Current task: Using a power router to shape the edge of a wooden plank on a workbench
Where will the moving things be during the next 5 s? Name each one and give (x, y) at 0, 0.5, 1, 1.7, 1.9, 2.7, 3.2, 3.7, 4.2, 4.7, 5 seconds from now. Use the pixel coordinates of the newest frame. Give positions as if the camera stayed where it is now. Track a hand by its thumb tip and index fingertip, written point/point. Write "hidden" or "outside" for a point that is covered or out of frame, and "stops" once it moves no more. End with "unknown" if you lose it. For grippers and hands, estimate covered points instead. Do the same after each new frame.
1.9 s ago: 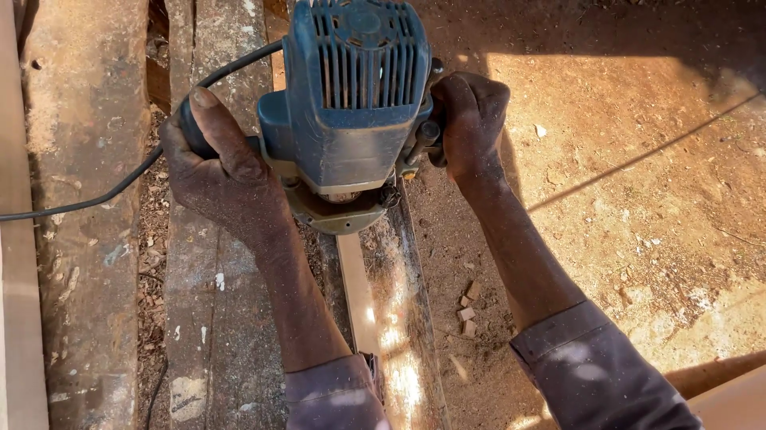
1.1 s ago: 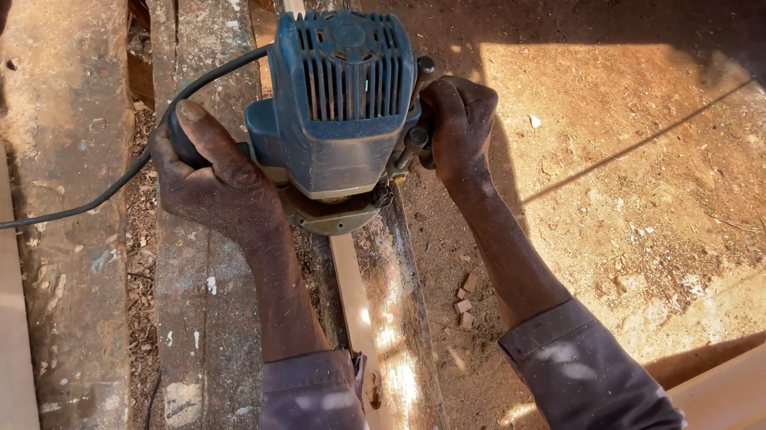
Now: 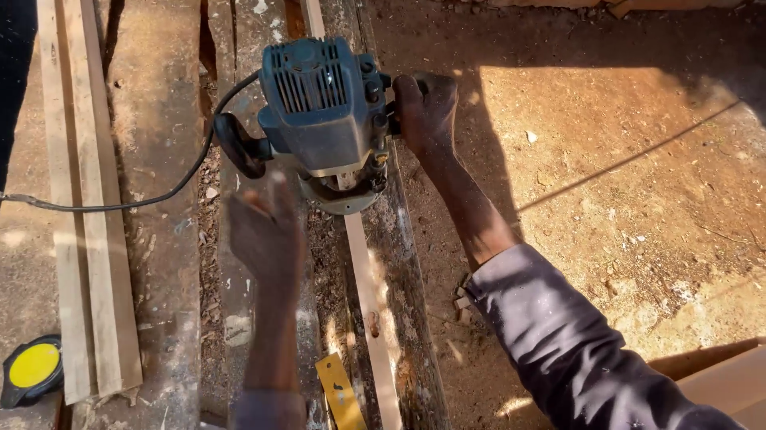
blue power router: (318, 119) (333, 122) (338, 113) (345, 115) (346, 117) (348, 122) (348, 124) (355, 128) (348, 129) (345, 133) (335, 129)
left hand: (288, 182)/(277, 200) (369, 253)/(347, 256) (248, 96)/(256, 128) (239, 98)/(273, 123) (242, 99)/(273, 122) (247, 99)/(276, 123) (248, 105)/(276, 128) (255, 109)/(284, 132) (251, 107)/(278, 133) (249, 119)/(271, 142) (247, 119)/(277, 142)
right hand: (401, 76)/(398, 107) (418, 87)/(408, 115) (422, 83)/(412, 112) (419, 85)/(413, 111) (418, 82)/(409, 111) (419, 92)/(413, 118) (419, 95)/(416, 120) (421, 100)/(416, 125) (421, 91)/(417, 113) (409, 94)/(407, 121) (412, 96)/(406, 120)

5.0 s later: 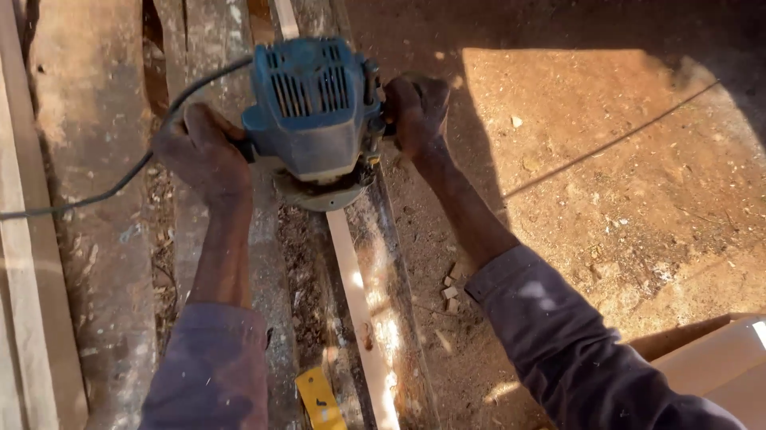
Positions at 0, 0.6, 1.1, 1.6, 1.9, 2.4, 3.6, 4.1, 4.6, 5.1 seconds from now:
blue power router: (311, 121) (317, 131) (320, 121) (329, 137) (321, 103) (325, 97) (324, 114) stops
left hand: (206, 109)/(244, 136) (212, 121)/(251, 147) (211, 109)/(245, 133) (213, 114)/(249, 136) (195, 73)/(229, 98) (197, 65)/(227, 89) (205, 86)/(228, 106) (207, 90)/(227, 107) (211, 101)/(232, 110) (198, 104)/(238, 127)
right hand: (399, 81)/(393, 110) (396, 91)/(394, 122) (396, 88)/(399, 116) (404, 96)/(400, 126) (402, 57)/(402, 89) (402, 56)/(403, 86) (397, 68)/(404, 97) (398, 70)/(405, 97) (397, 76)/(402, 103) (390, 72)/(388, 98)

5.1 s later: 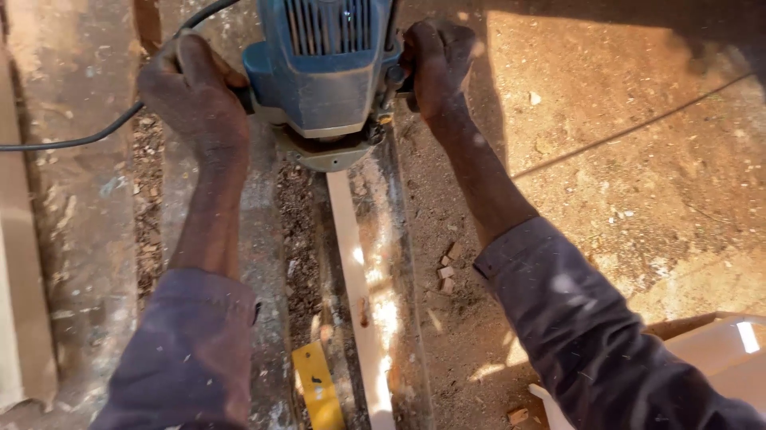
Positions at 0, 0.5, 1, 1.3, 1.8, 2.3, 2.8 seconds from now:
blue power router: (323, 72) (314, 83) (305, 103) (314, 82) (325, 94) (320, 95) (328, 80)
left hand: (170, 41)/(220, 77) (177, 57)/(215, 78) (166, 64)/(210, 96) (175, 31)/(206, 70) (192, 56)/(222, 85) (190, 61)/(219, 91) (191, 43)/(216, 78)
right hand: (404, 23)/(399, 55) (405, 32)/(405, 68) (413, 37)/(404, 71) (416, 22)/(409, 62) (417, 52)/(417, 87) (413, 52)/(406, 85) (413, 39)/(407, 73)

